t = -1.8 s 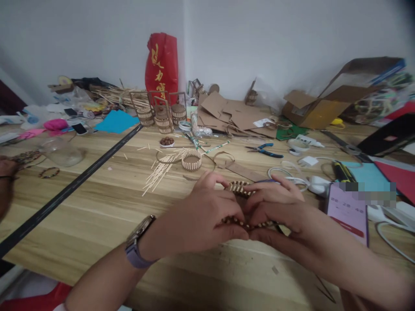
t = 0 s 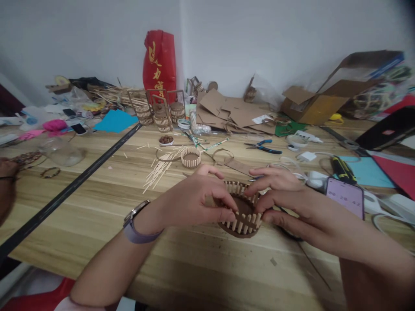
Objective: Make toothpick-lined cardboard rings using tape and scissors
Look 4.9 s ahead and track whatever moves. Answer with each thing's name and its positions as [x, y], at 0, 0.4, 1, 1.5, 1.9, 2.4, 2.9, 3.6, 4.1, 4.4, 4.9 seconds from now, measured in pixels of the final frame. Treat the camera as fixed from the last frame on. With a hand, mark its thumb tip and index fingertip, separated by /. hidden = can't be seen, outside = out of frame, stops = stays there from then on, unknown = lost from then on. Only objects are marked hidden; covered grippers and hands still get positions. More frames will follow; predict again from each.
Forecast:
toothpick-lined cardboard ring with base: [241, 209] [241, 211] [239, 209] [213, 212] [212, 205] [215, 194] stops
thin roll of double-sided tape: hidden hidden hidden [248, 204] [246, 204] [236, 174] stops
left hand: [235, 218]/[235, 217] [240, 222]/[238, 221] [243, 221]/[237, 226] [216, 225]/[212, 230] [214, 221]/[210, 224] [217, 207]/[214, 207] [203, 215]/[209, 201] [196, 206]/[198, 207] [199, 211]/[198, 216] [199, 210]/[200, 212] [213, 212]/[215, 202]
right hand: [259, 217]/[256, 221] [253, 217]/[251, 225] [249, 218]/[248, 225] [245, 216]/[240, 209] [252, 215]/[252, 220] [242, 182]/[238, 184] [254, 218]/[247, 219] [238, 181]/[235, 185] [220, 160]/[221, 157] [250, 153]/[248, 152] [247, 201]/[243, 198]

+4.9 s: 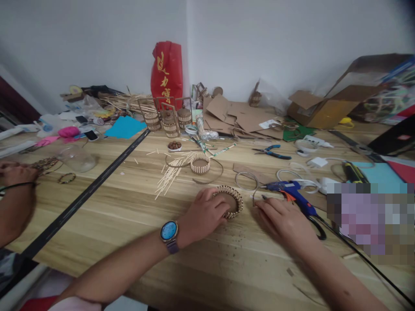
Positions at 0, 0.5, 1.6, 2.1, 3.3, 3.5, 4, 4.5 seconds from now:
toothpick-lined cardboard ring with base: [227, 201] [220, 190] stops
brown cardboard strip: hidden [264, 197] [253, 221] [230, 229] [231, 218] [229, 219] [227, 224] [208, 227]
black-handled scissors: [309, 222] [309, 222] [309, 222] [309, 222] [295, 221] [301, 228] [297, 226] [299, 241]
left hand: [225, 219]/[226, 210] [224, 202]/[223, 198] [214, 234]/[219, 240] [218, 206]/[210, 198] [232, 221]/[229, 232] [229, 222]/[227, 232] [229, 227]/[228, 235] [265, 258]/[263, 261]
right hand: [259, 209]/[254, 206] [275, 206]/[267, 208] [288, 198]/[285, 197] [254, 246]/[246, 248] [308, 231]/[308, 233] [314, 236]/[320, 241] [307, 231]/[310, 236] [291, 238]/[296, 236]

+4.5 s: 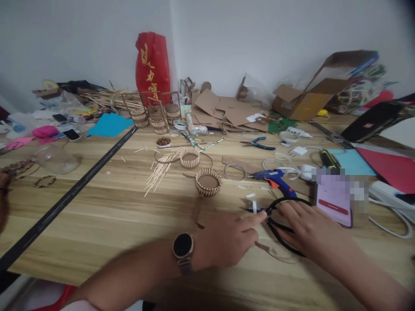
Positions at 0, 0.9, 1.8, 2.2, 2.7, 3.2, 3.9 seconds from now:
brown cardboard strip: [198, 218] [220, 213] [221, 201] [217, 204] [218, 206] stops
black-handled scissors: [279, 220] [283, 208] [283, 208] [279, 215] [290, 225] [241, 241] [233, 239]
left hand: [251, 241]/[250, 244] [211, 213]/[207, 223] [233, 228]/[240, 214] [223, 217]/[229, 204] [221, 218]/[225, 199] [221, 216]/[219, 190] [220, 221]/[218, 189]
right hand: [275, 221]/[279, 218] [248, 206]/[242, 204] [233, 220]/[235, 231] [285, 216]/[277, 204] [300, 227]/[286, 212] [244, 261]/[234, 241] [234, 250]/[226, 246]

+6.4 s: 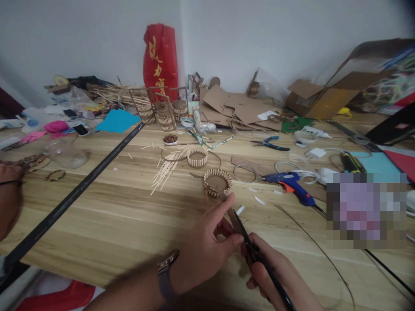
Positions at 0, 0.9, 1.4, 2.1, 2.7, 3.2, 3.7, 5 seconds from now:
thin roll of double-sided tape: [244, 173] [244, 173] [244, 173] [244, 173] [244, 173] [244, 173] [244, 173] [263, 226]
brown cardboard strip: [230, 213] [233, 221] [232, 219] [234, 235] [236, 248] [233, 237] [296, 274] [243, 237]
black-handled scissors: [254, 251] [269, 255] [305, 219] [310, 223] stops
left hand: [240, 239]/[233, 196] [240, 238]/[229, 192] [237, 234]/[223, 187] [244, 276]/[257, 249] [232, 227]/[231, 237] [241, 227]/[231, 229] [237, 262]/[239, 258] [234, 262]/[237, 253]
right hand: [251, 260]/[238, 259] [248, 265]/[256, 256] [294, 221]/[290, 215] [239, 252]/[234, 261] unknown

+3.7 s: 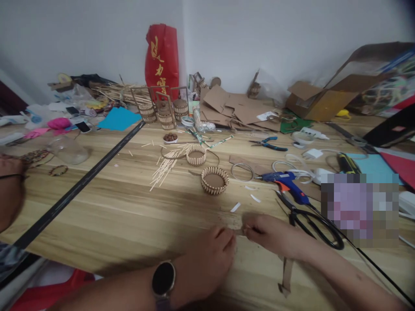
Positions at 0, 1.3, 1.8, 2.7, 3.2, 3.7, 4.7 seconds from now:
thin roll of double-sided tape: [242, 172] [255, 221] [257, 226] [256, 249] stops
brown cardboard strip: [286, 268] [237, 233] [244, 236] [298, 262] [299, 263] [299, 264] [301, 267]
left hand: [231, 256]/[233, 252] [228, 256]/[232, 247] [231, 254]/[236, 255] [230, 266]/[229, 255] [228, 269]/[229, 254] [225, 267]/[226, 253] [228, 254]/[228, 251]
right hand: [248, 230]/[254, 243] [254, 240]/[254, 248] [259, 251]/[243, 251] [236, 231]/[242, 235] [235, 230]/[240, 236] stops

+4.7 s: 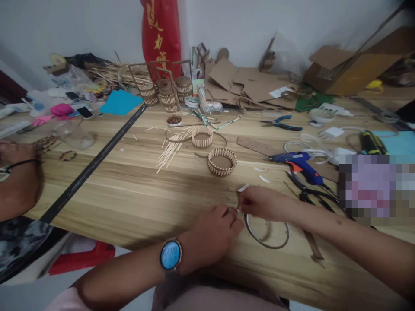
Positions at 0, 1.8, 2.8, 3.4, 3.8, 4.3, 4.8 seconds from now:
thin roll of double-sided tape: [267, 226] [337, 178] [272, 165] stops
brown cardboard strip: [311, 242] [249, 182] [247, 182] [246, 184] [242, 181] [235, 181] [235, 181]
black-handled scissors: [313, 194] [313, 194] [313, 240] [270, 227] [268, 229] [255, 219] [256, 219]
left hand: [236, 230]/[236, 227] [232, 187]/[233, 199] [245, 188]/[238, 199] [249, 196]/[240, 208] [249, 196]/[240, 208] [244, 193]/[238, 196] [236, 188]/[233, 196]
right hand: [244, 208]/[246, 215] [303, 195]/[299, 183] [299, 243]/[287, 216] [256, 227]/[254, 231] [249, 227]/[254, 233] [257, 215]/[244, 202] [239, 192]/[238, 203]

